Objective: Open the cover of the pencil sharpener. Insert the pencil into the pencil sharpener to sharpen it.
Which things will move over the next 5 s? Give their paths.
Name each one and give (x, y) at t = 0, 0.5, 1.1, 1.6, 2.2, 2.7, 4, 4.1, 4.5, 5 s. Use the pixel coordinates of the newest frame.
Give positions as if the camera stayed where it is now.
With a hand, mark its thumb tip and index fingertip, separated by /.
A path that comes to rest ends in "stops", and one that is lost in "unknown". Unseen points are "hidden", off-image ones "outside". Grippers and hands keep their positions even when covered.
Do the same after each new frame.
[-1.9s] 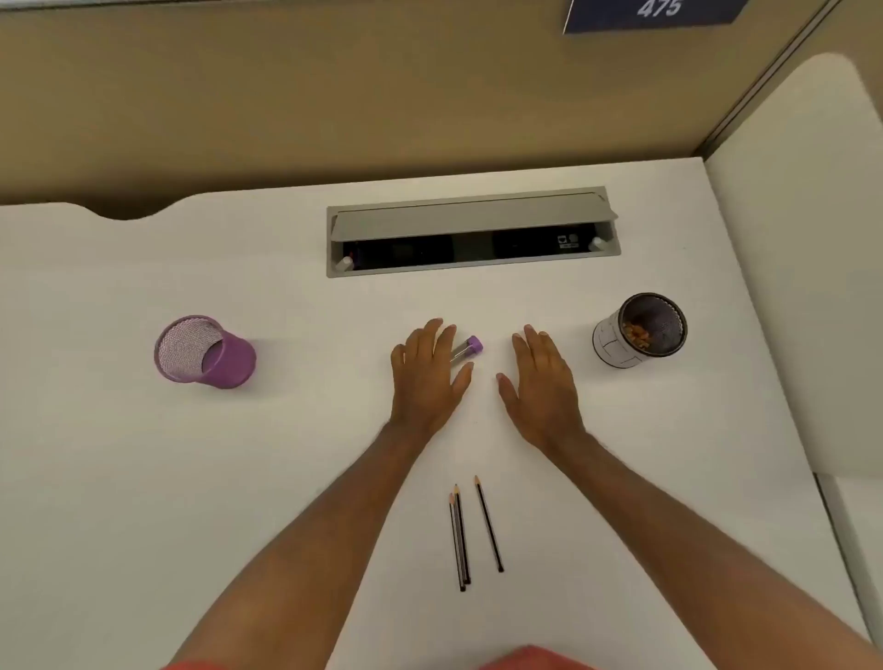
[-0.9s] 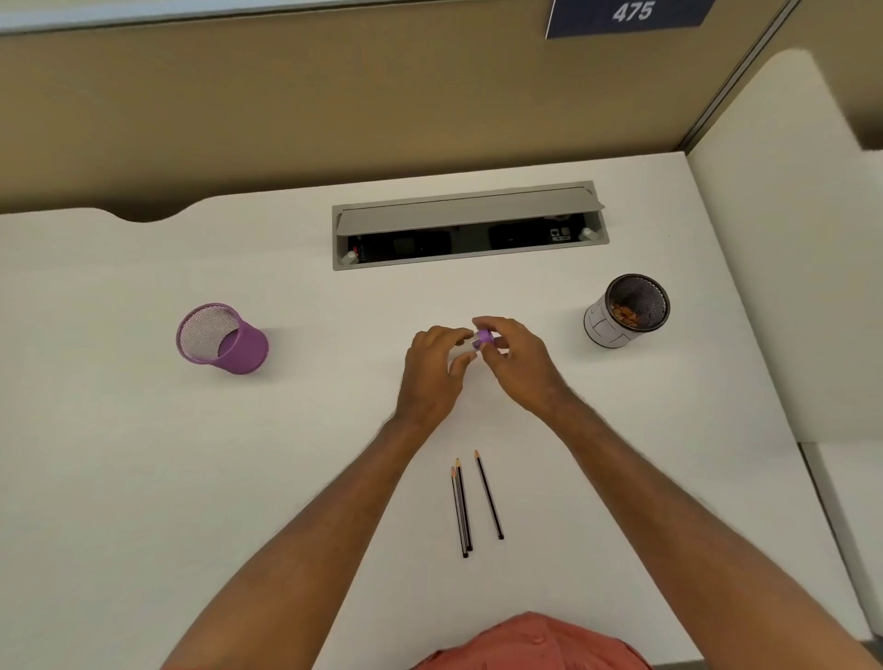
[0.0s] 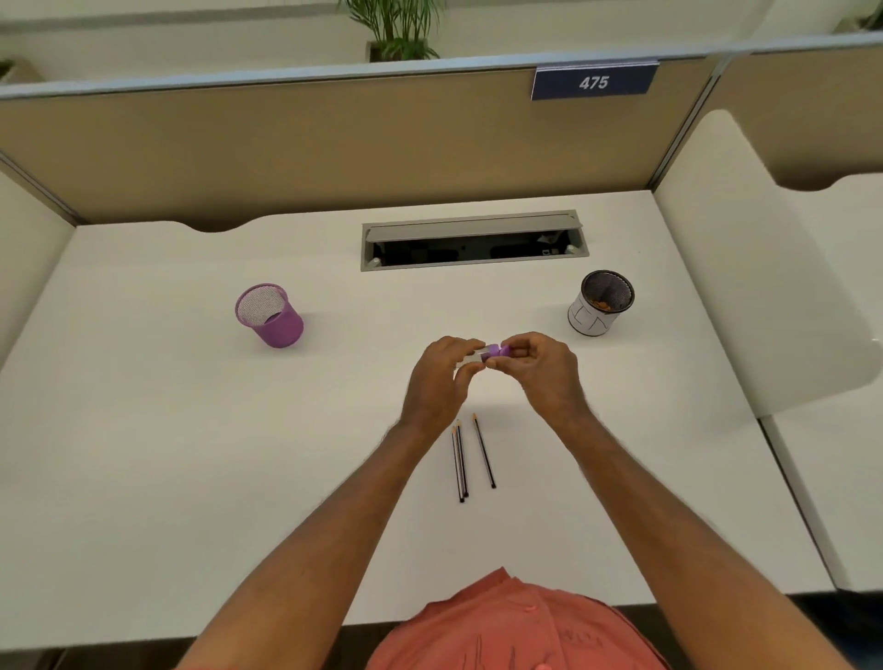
clear pencil sharpener with purple flip cap: (481, 355) (490, 369) (463, 386) (440, 400) (440, 396) (453, 403) (455, 399) (456, 401) (452, 389) (454, 390)
black and silver striped pencil: (484, 452) (484, 452) (484, 452) (486, 445) (496, 407) (498, 409) (493, 404) (492, 406) (491, 393) (493, 394)
left hand: (479, 362)/(483, 346) (497, 390)/(488, 368) (467, 393)/(468, 386) (442, 411)/(439, 401) (438, 410)/(445, 395) (453, 410)/(462, 398) (452, 408)/(463, 393) (450, 408)/(461, 393) (447, 396)/(457, 379) (450, 397)/(459, 380)
right hand: (489, 364)/(502, 352) (501, 368)/(512, 373) (505, 403)/(499, 406) (487, 453)/(492, 451) (495, 415)/(487, 402) (495, 413)/(499, 413) (481, 396)/(486, 420) (476, 397)/(479, 422) (482, 392)/(494, 394) (476, 397)/(480, 391)

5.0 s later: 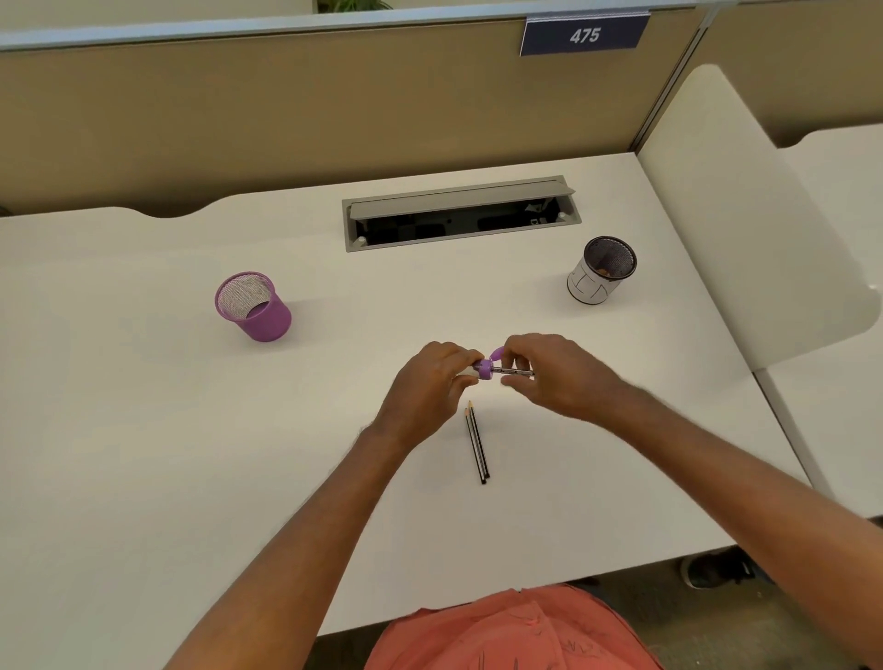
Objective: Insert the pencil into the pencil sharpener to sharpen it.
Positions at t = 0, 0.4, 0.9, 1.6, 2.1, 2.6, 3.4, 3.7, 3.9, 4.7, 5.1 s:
clear pencil sharpener with purple flip cap: (475, 370) (484, 364) (496, 364) (496, 361) (489, 362) (495, 365) (486, 363) (486, 363) (489, 366) stops
black and silver striped pencil: (516, 372) (525, 359) (540, 355) (539, 353) (534, 356) (537, 358) (528, 357) (525, 355) (529, 360) stops
left hand: (472, 378)/(479, 360) (481, 371)/(487, 357) (498, 371)/(502, 355) (498, 368)/(503, 353) (490, 368)/(497, 352) (497, 373)/(502, 355) (486, 371)/(490, 352) (486, 370)/(490, 352) (487, 376)/(491, 356) (492, 376)/(495, 356) (493, 375)/(499, 357)
right hand: (501, 377)/(504, 370) (512, 359)/(524, 370) (537, 353)/(547, 355) (538, 351)/(543, 352) (517, 361)/(528, 361) (518, 350)/(533, 374) (508, 357)/(522, 370) (520, 357)/(530, 357) (508, 352)/(523, 378) (514, 359)/(521, 373) (526, 363)/(536, 365)

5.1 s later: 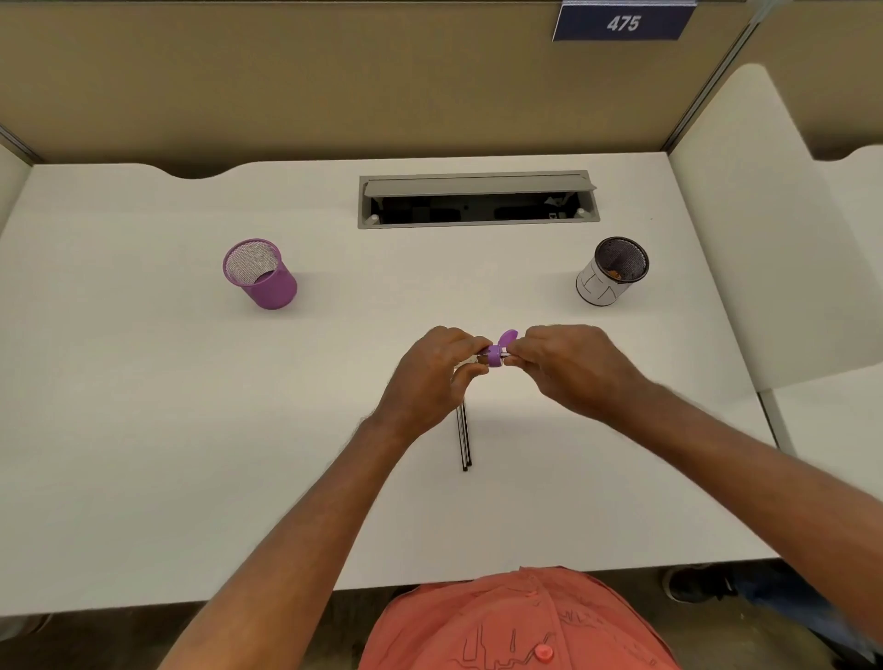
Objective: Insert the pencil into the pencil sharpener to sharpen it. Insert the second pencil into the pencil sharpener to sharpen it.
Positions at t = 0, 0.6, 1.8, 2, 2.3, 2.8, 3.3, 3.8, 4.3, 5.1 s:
clear pencil sharpener with purple flip cap: (483, 358) (483, 359) (456, 375) (448, 379) (439, 381) (433, 379) (429, 375) (438, 362) (449, 356) (459, 359)
black and silver striped pencil: (521, 356) (523, 360) (514, 433) (514, 435) hidden hidden hidden (505, 434) stops
black and silver striped pencil: (466, 428) (466, 428) (466, 428) (466, 428) (466, 428) (461, 426) (472, 414) (486, 363) (485, 354) (492, 358)
left hand: (481, 365)/(488, 348) (479, 367)/(485, 348) (462, 385)/(464, 365) (456, 389)/(457, 370) (445, 391)/(447, 372) (440, 389)/(441, 369) (434, 384)/(437, 365) (440, 372)/(445, 351) (446, 365)/(453, 344) (453, 368)/(461, 348)
right hand: (515, 357)/(525, 360) (507, 344)/(519, 382) (511, 425)/(515, 420) (512, 427)/(515, 421) (486, 420)/(488, 416) (465, 422)/(476, 418) (468, 407)/(480, 408) (494, 366)/(488, 358) (488, 352)/(499, 355) (485, 352)/(498, 376)

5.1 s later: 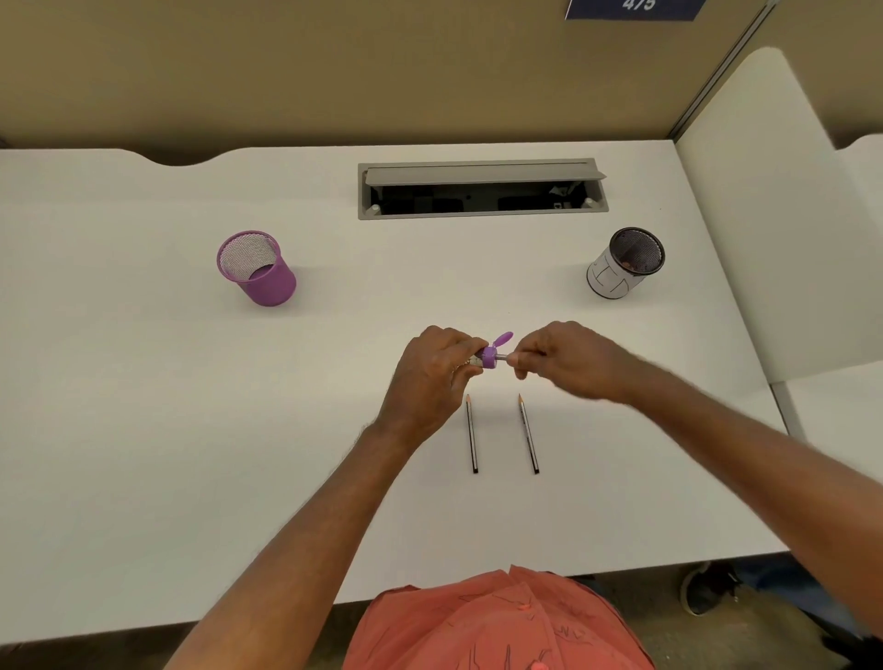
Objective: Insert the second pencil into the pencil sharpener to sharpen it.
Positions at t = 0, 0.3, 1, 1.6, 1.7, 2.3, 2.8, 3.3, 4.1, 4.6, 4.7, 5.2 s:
right hand: (508, 351)/(521, 375) (513, 355)/(520, 350) (513, 349)/(518, 349) (518, 350)/(524, 355) (526, 339)/(533, 346) (518, 348)/(527, 349) (501, 347)/(514, 365) (500, 344)/(519, 368) (500, 342)/(511, 366) (510, 343)/(521, 356) (500, 345)/(514, 369) (521, 354)/(531, 357)

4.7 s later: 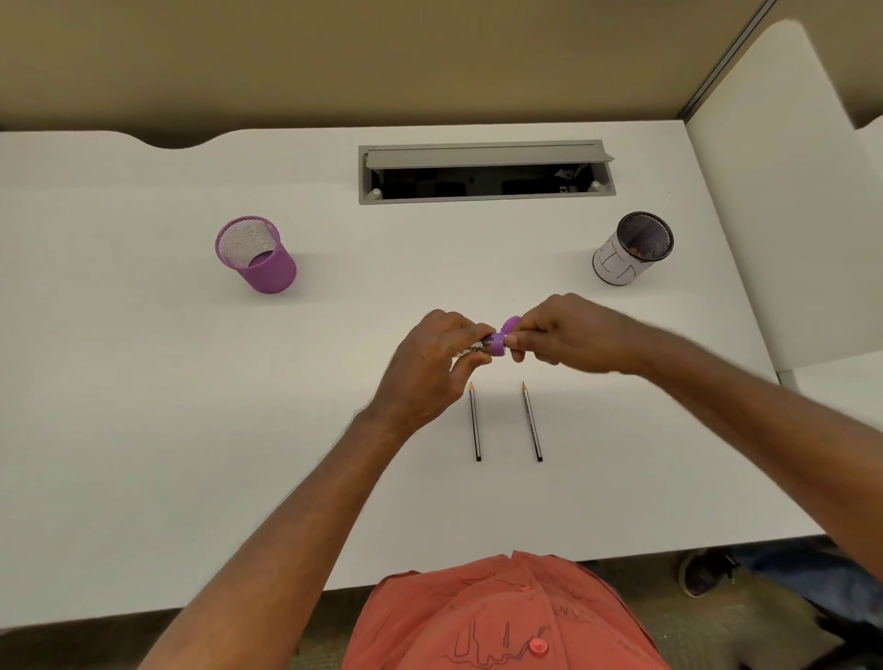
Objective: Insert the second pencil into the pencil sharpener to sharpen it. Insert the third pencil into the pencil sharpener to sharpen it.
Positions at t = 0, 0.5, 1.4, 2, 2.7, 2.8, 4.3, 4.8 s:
clear pencil sharpener with purple flip cap: (484, 345) (486, 343) (469, 342) (472, 356) (467, 371) (465, 371) (473, 362) (482, 358)
black and silver striped pencil: (526, 341) (526, 342) (551, 337) (525, 419) (514, 429) stops
black and silver striped pencil: (475, 421) (475, 421) (475, 421) (475, 421) (475, 421) (476, 426) (518, 360) (527, 361)
left hand: (482, 355)/(488, 335) (486, 353)/(492, 333) (469, 353)/(474, 330) (477, 368)/(481, 344) (472, 382)/(474, 358) (471, 382)/(473, 357) (471, 374)/(478, 349) (477, 368)/(486, 344)
right hand: (505, 334)/(519, 358) (526, 343)/(537, 346) (541, 323)/(534, 354) (521, 406)/(523, 400) (497, 411)/(507, 412) (476, 420)/(490, 415) (521, 359)/(527, 359) (514, 363)/(525, 364)

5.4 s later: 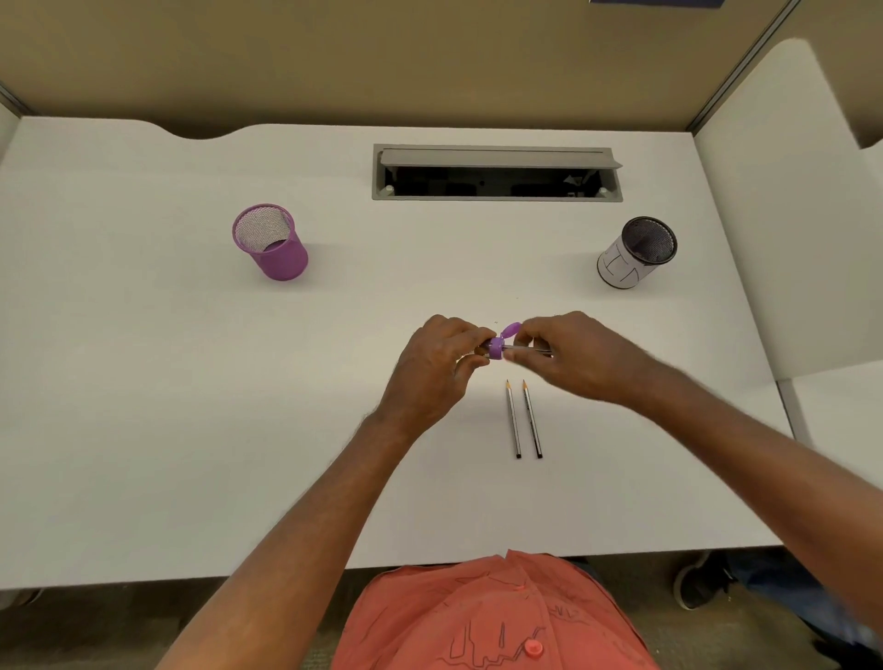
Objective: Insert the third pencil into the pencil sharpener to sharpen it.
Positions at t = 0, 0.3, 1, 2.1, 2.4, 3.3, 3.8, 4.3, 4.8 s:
clear pencil sharpener with purple flip cap: (484, 349) (484, 346) (483, 342) (486, 337) (495, 347) (493, 340) (491, 340) (491, 341) (461, 323)
black and silver striped pencil: (527, 349) (525, 344) (523, 341) (527, 335) (535, 342) (533, 338) (530, 340) (530, 339) (565, 344)
left hand: (479, 358)/(489, 337) (479, 356)/(487, 336) (480, 351)/(487, 331) (484, 346)/(492, 326) (490, 355)/(498, 335) (488, 347)/(496, 327) (486, 349)/(494, 328) (483, 346)/(491, 326) (462, 334)/(469, 310)
right hand: (510, 349)/(517, 358) (517, 341)/(530, 351) (510, 336)/(524, 355) (525, 335)/(536, 336) (516, 330)/(528, 359) (514, 329)/(530, 364) (531, 348)/(539, 347) (510, 330)/(530, 362) (553, 326)/(536, 348)

